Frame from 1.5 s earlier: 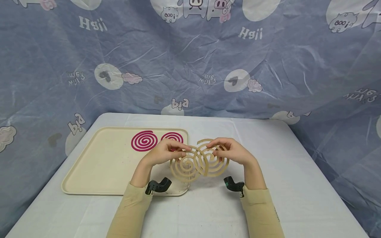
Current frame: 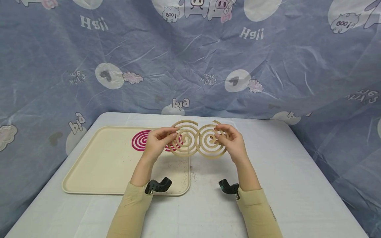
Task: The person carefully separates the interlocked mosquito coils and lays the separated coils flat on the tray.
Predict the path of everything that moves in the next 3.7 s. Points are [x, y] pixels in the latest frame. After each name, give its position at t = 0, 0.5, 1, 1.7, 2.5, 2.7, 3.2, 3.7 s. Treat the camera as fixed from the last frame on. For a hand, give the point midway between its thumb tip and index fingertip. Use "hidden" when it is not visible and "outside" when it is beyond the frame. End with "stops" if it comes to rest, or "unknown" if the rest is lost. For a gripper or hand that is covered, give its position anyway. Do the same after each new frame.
tan mosquito coil: [185, 138] [180, 131] [164, 132] [147, 148] [135, 157] [134, 157] [134, 164] [136, 167]
tan mosquito coil: [211, 140] [212, 136] [203, 139] [181, 156] [170, 158] [170, 160] [168, 168] [170, 168]
left hand: [181, 133] [174, 127] [157, 128] [143, 142] [129, 151] [128, 151] [131, 154] [133, 157]
right hand: [219, 132] [223, 126] [213, 133] [195, 146] [187, 157] [185, 154] [183, 157] [184, 157]

